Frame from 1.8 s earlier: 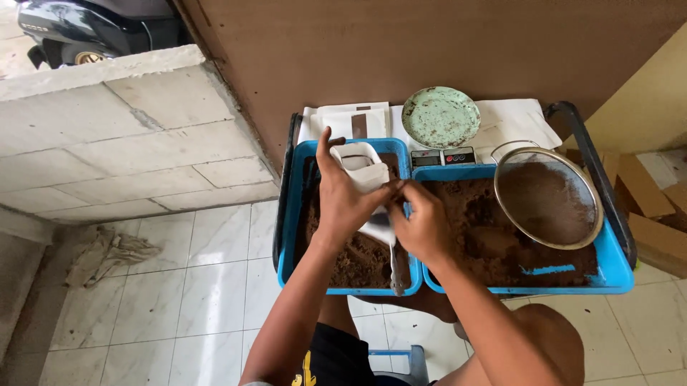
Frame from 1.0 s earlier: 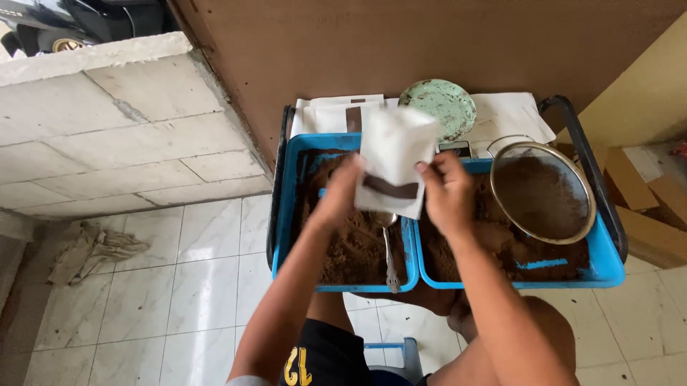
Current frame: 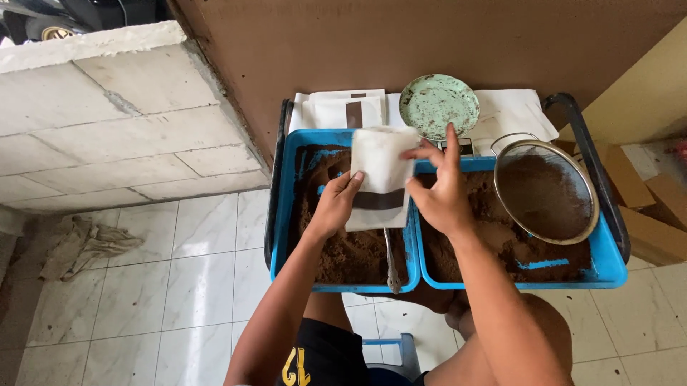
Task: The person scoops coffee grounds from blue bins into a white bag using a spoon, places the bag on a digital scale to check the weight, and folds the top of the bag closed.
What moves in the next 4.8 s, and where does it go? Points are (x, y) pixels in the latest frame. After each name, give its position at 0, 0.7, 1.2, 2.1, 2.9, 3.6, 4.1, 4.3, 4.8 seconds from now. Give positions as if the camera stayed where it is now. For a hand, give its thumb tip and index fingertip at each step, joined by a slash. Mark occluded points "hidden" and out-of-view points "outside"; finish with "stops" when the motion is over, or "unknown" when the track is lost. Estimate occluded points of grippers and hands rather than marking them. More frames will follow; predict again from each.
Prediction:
white pouch with window: (381, 178) (373, 183) (375, 190) (376, 175) (388, 166) (388, 188) stops
left hand: (362, 172)/(367, 167) (351, 167)/(365, 164) (355, 154)/(362, 158) (349, 153)/(363, 157) (350, 136)/(329, 114) (383, 151)/(380, 160) (395, 162)/(387, 162) (393, 167)/(387, 166) (383, 161)/(381, 165)
right hand: (411, 183)/(451, 125) (401, 175)/(403, 172) (402, 163)/(408, 155) (384, 168)/(390, 175) (415, 165)/(408, 171) (403, 155)/(405, 153) (397, 159)/(402, 159) (395, 165)/(399, 164) (414, 158)/(416, 155)

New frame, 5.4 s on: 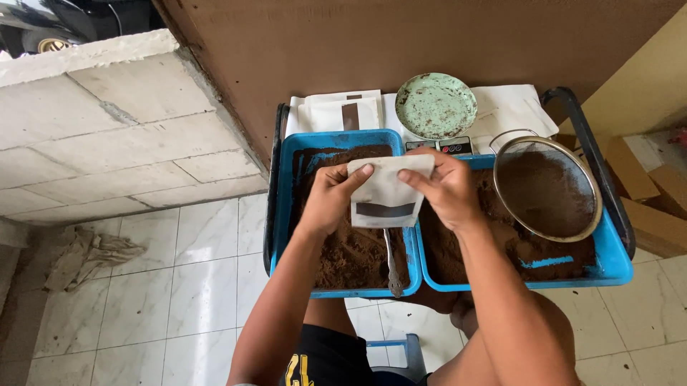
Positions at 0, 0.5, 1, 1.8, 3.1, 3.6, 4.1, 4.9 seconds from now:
white pouch with window: (386, 191) (387, 190) (336, 140) (328, 100) (333, 113) stops
left hand: (374, 165)/(381, 175) (386, 168)/(384, 169) (283, 110)/(296, 114) (297, 99)/(291, 118) (302, 159)/(344, 161) (346, 192)/(343, 169) (287, 180)/(356, 174) (289, 168)/(356, 158)
right hand: (394, 173)/(401, 164) (401, 164)/(402, 165) (430, 158)/(438, 141) (434, 171)/(433, 164) (323, 189)/(311, 170) (370, 143)/(368, 110) (383, 148)/(382, 157) (344, 219)/(355, 163)

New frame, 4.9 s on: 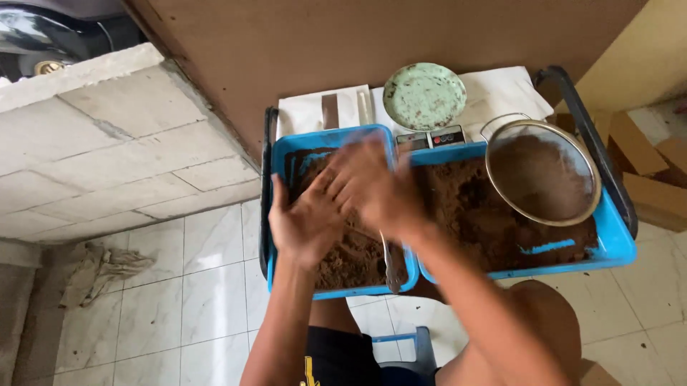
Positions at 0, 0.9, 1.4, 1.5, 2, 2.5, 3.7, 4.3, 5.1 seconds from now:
metal spoon: (385, 250) (385, 250) (385, 250) (385, 250) (385, 250) (385, 250) (385, 250) (385, 250) (373, 220)
left hand: (273, 173)/(341, 157) (288, 192)/(364, 180) (331, 208)/(389, 182) (324, 206)/(389, 182) (309, 201)/(369, 174) (356, 204)/(364, 193) (280, 173)/(336, 143) (285, 203)/(282, 189) (289, 202)/(286, 193)
right hand: (333, 219)/(341, 162) (355, 201)/(358, 183) (395, 164)/(379, 191) (396, 161)/(374, 187) (393, 168)/(392, 170) (353, 202)/(394, 134) (338, 217)/(329, 170) (463, 180)/(465, 157) (397, 270)/(388, 269)

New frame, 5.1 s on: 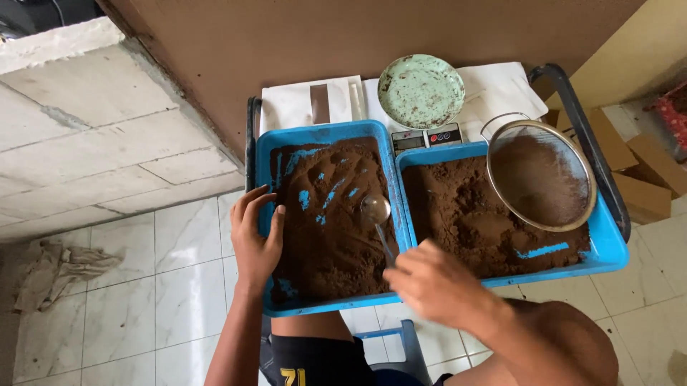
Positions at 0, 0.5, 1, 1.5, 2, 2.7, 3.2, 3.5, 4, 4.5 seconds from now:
metal spoon: (382, 237) (396, 191) (419, 175) (399, 197) (386, 177) (408, 216) (620, 246) (621, 265) (599, 265) (534, 240)
left hand: (280, 208)/(276, 197) (284, 213)/(276, 200) (279, 212)/(274, 201) (278, 211)/(272, 202) (278, 214)/(265, 196) (285, 216)/(252, 192) (282, 213)/(252, 190) (275, 211)/(248, 191) (274, 211)/(250, 190) (277, 211)/(260, 192)
right hand: (397, 280)/(386, 278) (409, 204)/(409, 186) (415, 211)/(408, 202) (422, 228)/(416, 223) (417, 195)/(410, 188) (428, 211)/(418, 206) (530, 245)/(519, 234) (575, 262)/(556, 254) (547, 262)/(532, 254) (497, 262)/(489, 246)

